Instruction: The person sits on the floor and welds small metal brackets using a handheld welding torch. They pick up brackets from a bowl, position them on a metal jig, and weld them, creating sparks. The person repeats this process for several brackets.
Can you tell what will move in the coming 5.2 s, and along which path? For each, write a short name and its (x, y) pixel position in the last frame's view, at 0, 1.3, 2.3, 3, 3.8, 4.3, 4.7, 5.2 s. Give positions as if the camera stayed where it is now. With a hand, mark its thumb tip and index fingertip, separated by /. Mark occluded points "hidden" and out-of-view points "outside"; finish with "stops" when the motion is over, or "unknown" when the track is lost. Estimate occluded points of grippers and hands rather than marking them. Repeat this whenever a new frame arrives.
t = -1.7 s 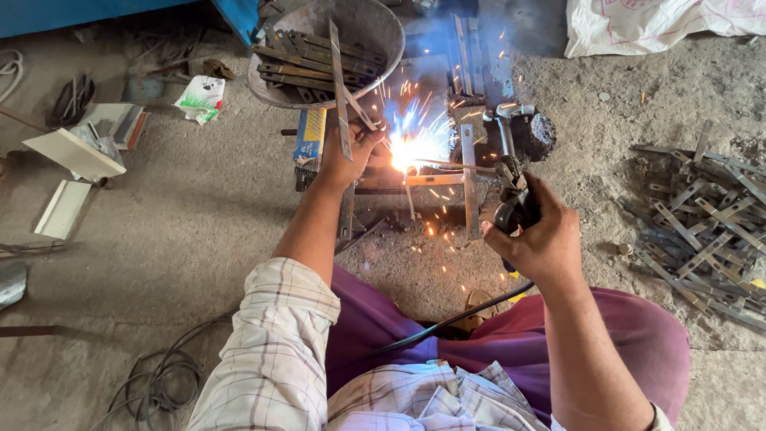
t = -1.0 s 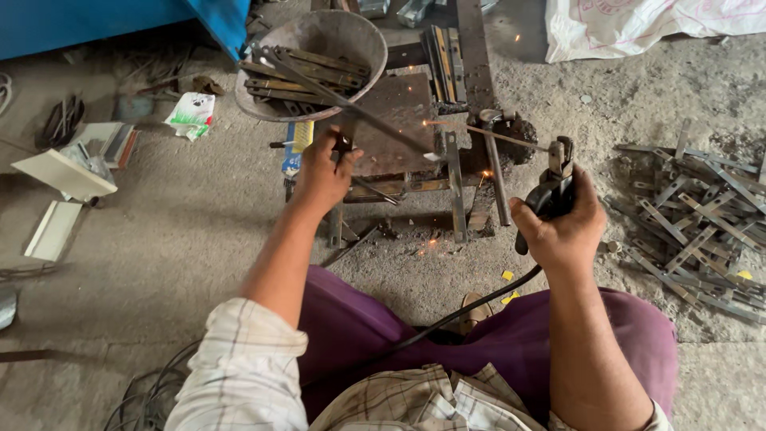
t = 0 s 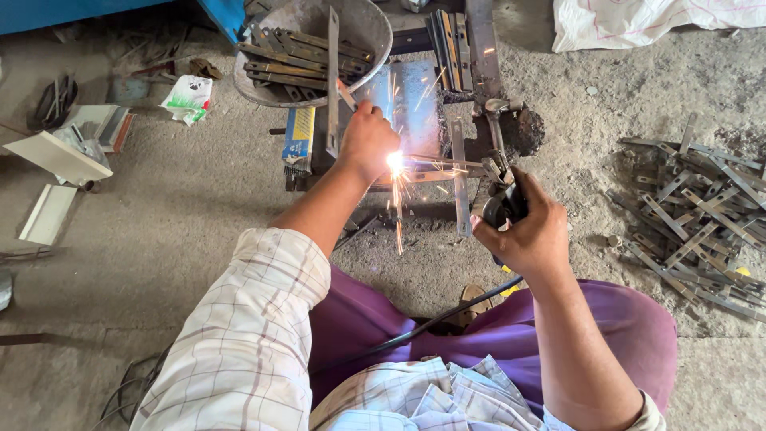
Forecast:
black welding electrode holder: (505, 204) (508, 201) (651, 228) (650, 424) hidden hidden hidden hidden
H-shaped welded metal bracket: (361, 116) (366, 112) (354, 133) (665, 212) (623, 210) hidden hidden hidden
left hand: (383, 144)/(379, 147) (387, 139)/(380, 142) (384, 150)/(376, 147) (636, 199)/(671, 155) (482, 267)/(485, 251) (469, 259)/(473, 235) (485, 250)/(495, 242) (489, 240)/(502, 224)
right hand: (478, 220)/(508, 171) (481, 222)/(503, 182) (673, 201)/(666, 192) (671, 406)/(649, 427) (675, 225)/(683, 250) (375, 136)/(385, 115) (331, 121)/(334, 83) (324, 121)/(314, 82)

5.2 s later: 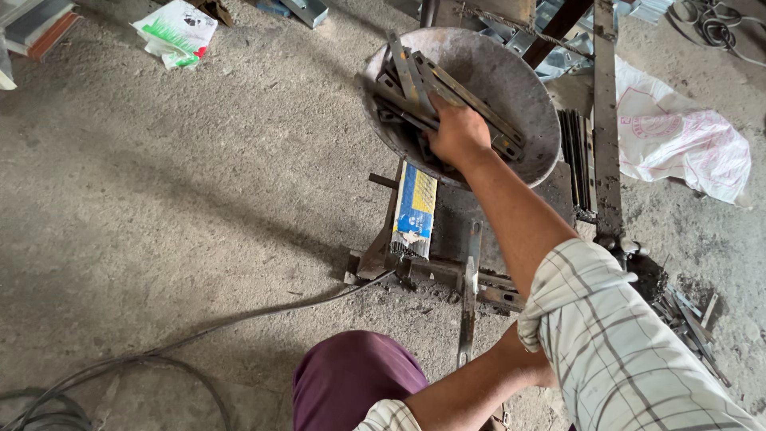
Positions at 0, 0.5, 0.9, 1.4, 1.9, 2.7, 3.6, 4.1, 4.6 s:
rusty flat metal strip: hidden hidden (433, 124) (441, 129) (522, 214) (450, 243) stops
gray flat metal strip: hidden hidden hidden (446, 121) (557, 214) (609, 321) (601, 311) stops
left hand: (600, 357)/(602, 339) (593, 369)/(588, 356) (598, 370)/(601, 354) (587, 373)/(580, 363) (536, 270)/(543, 272) (446, 268)/(434, 240) (440, 264)/(429, 232) stops
right hand: (425, 137)/(434, 89) (476, 132)/(483, 110) (458, 159)/(465, 127) (472, 159)/(486, 131) (556, 261)/(563, 271) (615, 330)/(602, 316) (603, 317)/(593, 305) (597, 316)/(591, 305) (591, 318)/(590, 308)

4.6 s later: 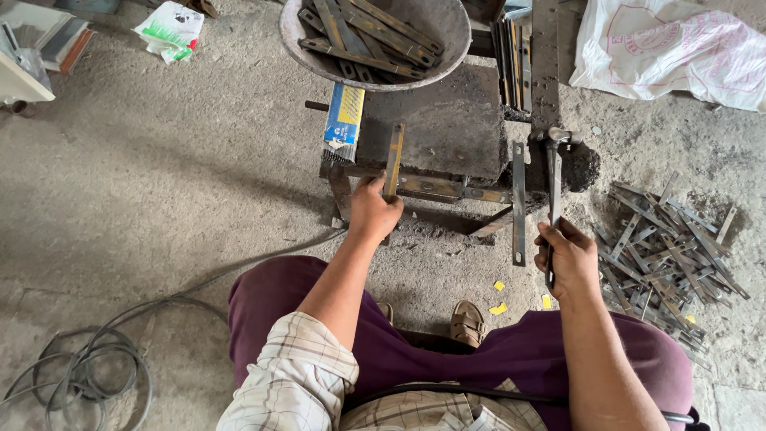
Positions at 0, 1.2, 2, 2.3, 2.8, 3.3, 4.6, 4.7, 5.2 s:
gray flat metal strip: (554, 221) (552, 226) (539, 220) (530, 214) (523, 199) stops
dark metal crossbar strip: hidden hidden hidden hidden hidden (545, 70) (534, 76) (532, 73) (520, 68)
left hand: (393, 197)/(382, 170) (393, 200)/(384, 176) (394, 199)/(383, 173) (399, 200)/(384, 178) (374, 188)/(357, 174) (367, 187)/(353, 176) (511, 109)/(499, 102) (515, 115)/(503, 101) (507, 116)/(501, 102)
right hand: (543, 227)/(547, 221) (539, 229)/(546, 223) (531, 232)/(542, 220) (519, 227)/(533, 214) (508, 218)/(525, 201) (506, 218)/(526, 201) (527, 224)/(530, 222) stops

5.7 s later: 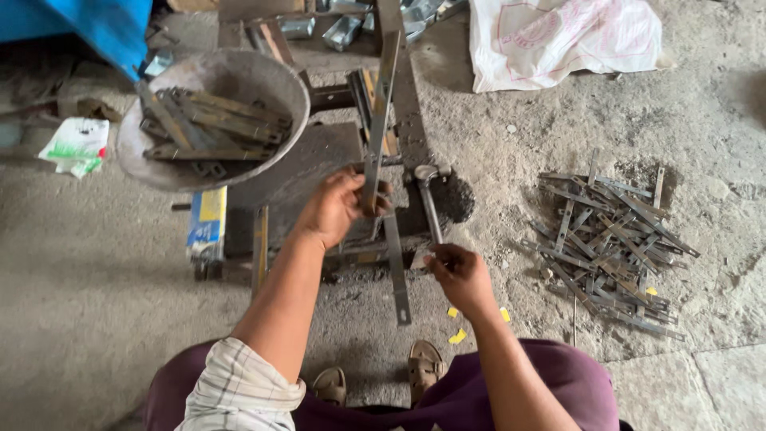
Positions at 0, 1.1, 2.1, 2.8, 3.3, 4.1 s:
gray flat metal strip: (396, 263) (396, 263) (396, 263) (396, 263) (415, 250) (417, 246)
dark metal crossbar strip: (381, 120) (335, 250) (339, 249) (344, 253) stops
left hand: (354, 182)/(369, 179) (338, 258)/(344, 241) (342, 257)/(349, 241) (297, 268)/(300, 221) (303, 271)/(302, 222) (368, 289)/(367, 245)
right hand: (428, 259)/(434, 252) (481, 243)/(459, 238) (479, 243)/(460, 238) (424, 252)/(429, 223) (400, 256)/(384, 217) (665, 379)/(699, 393)

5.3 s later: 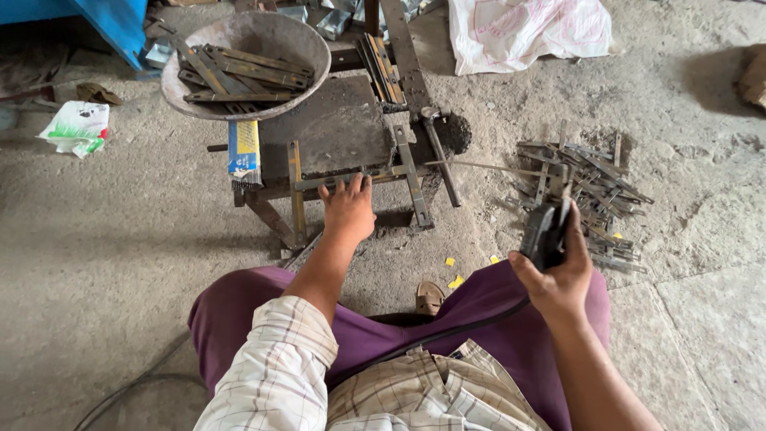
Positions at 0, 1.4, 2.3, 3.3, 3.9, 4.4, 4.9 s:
black welding electrode holder: (546, 233) (514, 221) (509, 222) (506, 217) (249, 314) (232, 295) (216, 298)
dark metal crossbar strip: (353, 178) (350, 174) (352, 174) (350, 173) (362, 185) stops
left hand: (372, 217)/(366, 176) (370, 205)/(367, 170) (371, 211)/(366, 171) (367, 208)/(363, 169) (382, 210)/(375, 180) (390, 217)/(383, 190) (389, 216)/(385, 188)
right hand: (513, 254)/(573, 201) (489, 245)/(539, 195) (481, 245)/(533, 195) (478, 240)/(546, 183) (298, 345)/(256, 304) (287, 330)/(249, 285) (273, 332)/(235, 285)

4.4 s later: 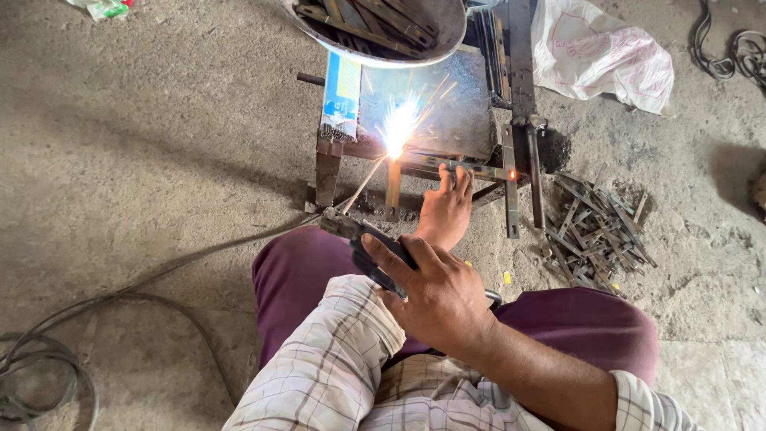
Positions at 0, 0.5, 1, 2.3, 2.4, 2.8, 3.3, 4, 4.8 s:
black welding electrode holder: (378, 249) (369, 248) (364, 244) (369, 250) (370, 248) (616, 196) (596, 229) (556, 223) (547, 219)
rusty flat metal strip: (394, 165) (394, 165) (394, 165) (394, 165) (394, 165) (394, 165) (394, 165) (455, 159) (445, 162)
gray flat metal strip: (510, 181) (510, 181) (510, 181) (510, 181) (510, 181) (510, 181) (510, 181) (450, 56) (428, 49)
dark metal crossbar strip: (451, 165) (449, 163) (448, 164) (442, 165) (442, 165) (448, 163) (414, 155) (438, 99) (423, 94)
left hand: (459, 206)/(463, 177) (459, 205)/(464, 175) (456, 207)/(462, 174) (448, 210)/(454, 176) (448, 210)/(454, 177) (459, 195)/(464, 168) (416, 158)/(418, 154) (445, 114)/(446, 110) (434, 111)/(431, 106)
right hand: (380, 297)/(366, 238) (371, 295)/(358, 235) (368, 292)/(352, 232) (377, 295)/(356, 231) (384, 294)/(361, 231) (575, 205)/(635, 165) (609, 210)/(610, 210) (536, 227)/(565, 201) (523, 229)/(555, 194)

